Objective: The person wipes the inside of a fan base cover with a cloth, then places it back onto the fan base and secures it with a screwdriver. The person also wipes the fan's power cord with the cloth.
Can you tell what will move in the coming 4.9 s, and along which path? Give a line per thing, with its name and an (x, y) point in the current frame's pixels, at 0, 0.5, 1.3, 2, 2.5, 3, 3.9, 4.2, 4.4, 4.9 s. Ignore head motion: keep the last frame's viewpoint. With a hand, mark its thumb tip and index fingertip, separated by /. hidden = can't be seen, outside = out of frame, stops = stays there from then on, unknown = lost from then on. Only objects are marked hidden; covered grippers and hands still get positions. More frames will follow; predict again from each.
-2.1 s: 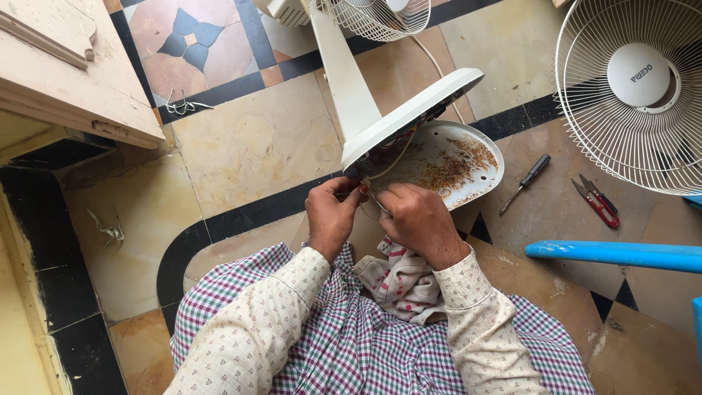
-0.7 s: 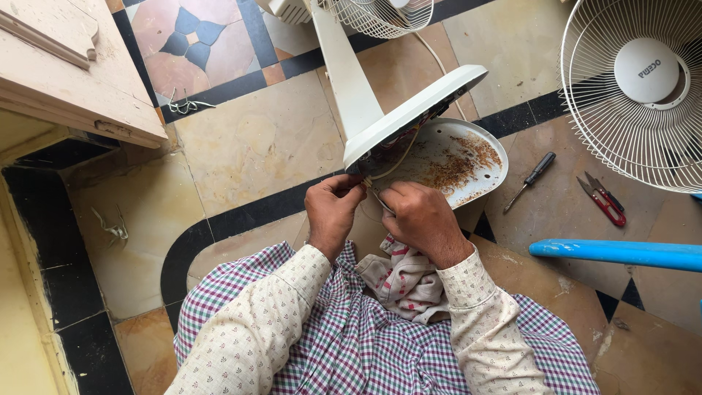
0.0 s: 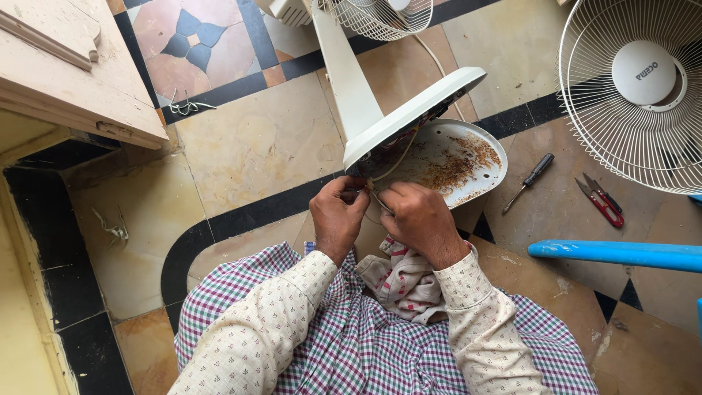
white power cord: (370, 183) (369, 183) (379, 197) (378, 200) (377, 201) (378, 195) (375, 195) (367, 188) (365, 185) (359, 183)
left hand: (363, 190)/(359, 180) (364, 189)/(359, 178) (371, 205)/(372, 190) (378, 208)/(374, 194) (371, 203)/(368, 193) (376, 195)/(373, 193) (374, 200)/(368, 192) (364, 191)/(361, 186) (360, 190)/(357, 180) (354, 185)/(354, 178)
right hand: (387, 209)/(389, 203) (385, 205)/(384, 190) (398, 208)/(387, 180) (384, 204)/(387, 188) (384, 206)/(380, 189) (393, 205)/(383, 187) (429, 225)/(426, 221) (419, 218)/(410, 205) (405, 217)/(401, 203) (404, 212)/(401, 200)

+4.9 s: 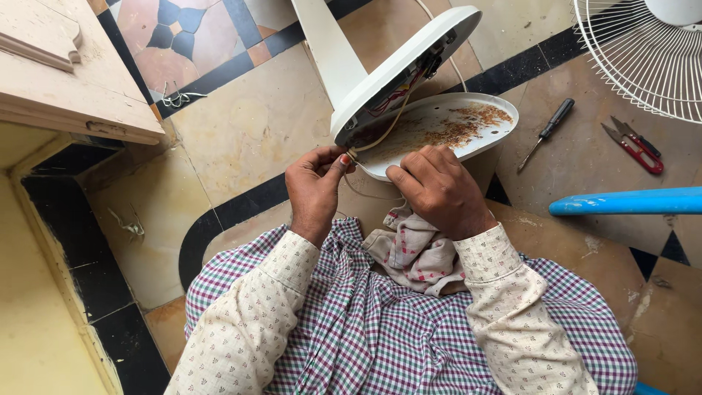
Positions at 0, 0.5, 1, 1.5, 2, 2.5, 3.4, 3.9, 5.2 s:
white oval fan base cover: (437, 132) (437, 133) (438, 135) (446, 146) (444, 144) (448, 142) (447, 144) (447, 141) (438, 155)
white power cord: (351, 155) (354, 153) (354, 153) (374, 163) stops
left hand: (346, 157)/(345, 149) (348, 155)/(346, 147) (361, 168)/(348, 146) (372, 172)/(367, 153) (371, 169)/(367, 154) (373, 172)/(371, 157) (369, 158)/(380, 166) (376, 165)/(383, 169) (367, 160)/(375, 166)
right hand: (400, 181)/(395, 167) (398, 172)/(392, 161) (396, 178)/(394, 165) (397, 182)/(373, 136) (395, 184)/(383, 159) (399, 182)/(387, 160) (393, 185)/(383, 161) (396, 187)/(386, 161) (422, 154)/(450, 113)

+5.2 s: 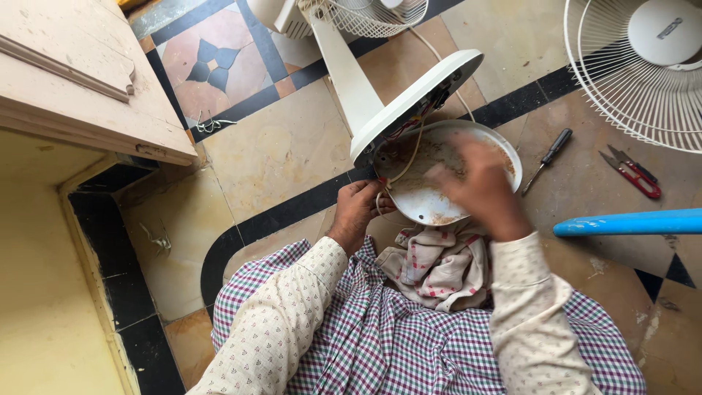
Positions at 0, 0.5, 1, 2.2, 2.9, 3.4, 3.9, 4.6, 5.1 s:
white oval fan base cover: (444, 173) (449, 168) (446, 155) (430, 126) (431, 116) (430, 117) (433, 115) (432, 114) (411, 116)
white power cord: (387, 184) (388, 189) (384, 187) (363, 174) (364, 172) (361, 169) stops
left hand: (381, 180)/(388, 185) (382, 189)/(374, 175) (377, 188)/(374, 180) (373, 183)/(377, 161) (373, 171)/(358, 163) (368, 172)/(348, 154) (368, 170)/(360, 168) stops
right hand: (430, 173)/(453, 136) (525, 147)/(521, 134) (523, 123)/(522, 107) (486, 93)/(492, 70) (473, 87)/(492, 54) (473, 87)/(496, 55) (477, 88)/(498, 55) (474, 83)/(495, 52) (372, 175)/(359, 127)

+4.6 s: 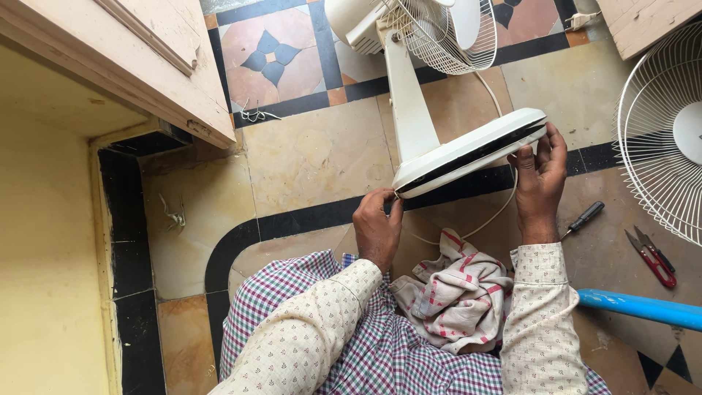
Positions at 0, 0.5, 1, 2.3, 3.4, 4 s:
white oval fan base cover: (474, 162) (461, 161) (440, 159) (481, 172) (475, 167) (469, 172)
white table fan: (408, 92) (408, 92) (393, 84) (397, 83) (397, 83) (402, 90)
left hand: (398, 200)/(392, 193) (397, 197)/(390, 191) (397, 198)/(386, 190) (395, 195)/(391, 196) (395, 203)/(386, 189) (395, 203)/(386, 166)
right hand: (525, 146)/(546, 122) (406, 206)/(408, 158) (399, 188)/(387, 173) (489, 168)/(550, 145) (481, 159)/(544, 130) (496, 158)/(552, 131)

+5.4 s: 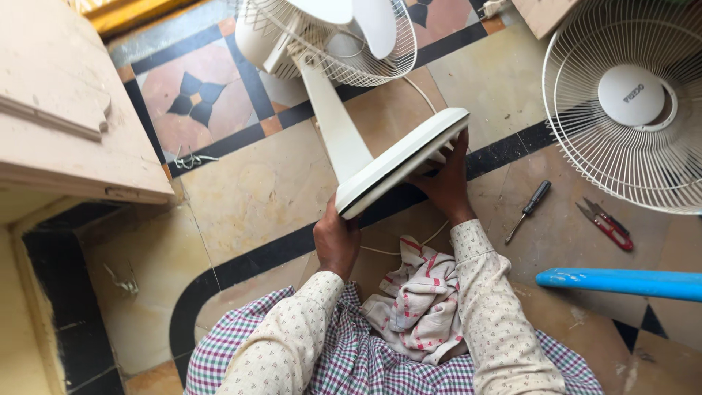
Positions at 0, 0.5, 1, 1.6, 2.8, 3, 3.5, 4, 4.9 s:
white oval fan base cover: (406, 171) (411, 190) (412, 217) (417, 206) (417, 217) (417, 217) (419, 219) (416, 217) (425, 226)
white table fan: (331, 110) (340, 126) (346, 152) (358, 142) (346, 150) (345, 151) (350, 149) (352, 147) (350, 154)
white power cord: (384, 251) (384, 278) (378, 305) stops
left hand: (356, 211)/(342, 186) (364, 250)/(351, 237) (368, 284)/(350, 277) (367, 277)/(344, 271) (356, 264)/(323, 229) (361, 263)/(325, 231) (379, 267)/(332, 237) (382, 266)/(334, 236) (392, 266)/(366, 237)
right hand: (403, 177)/(465, 124) (420, 203)/(481, 154) (434, 223)/(504, 183) (417, 239)/(528, 189) (418, 235)/(521, 182) (417, 236)/(522, 185) (417, 236)/(526, 188) (417, 237)/(522, 186) (423, 233)/(499, 184)

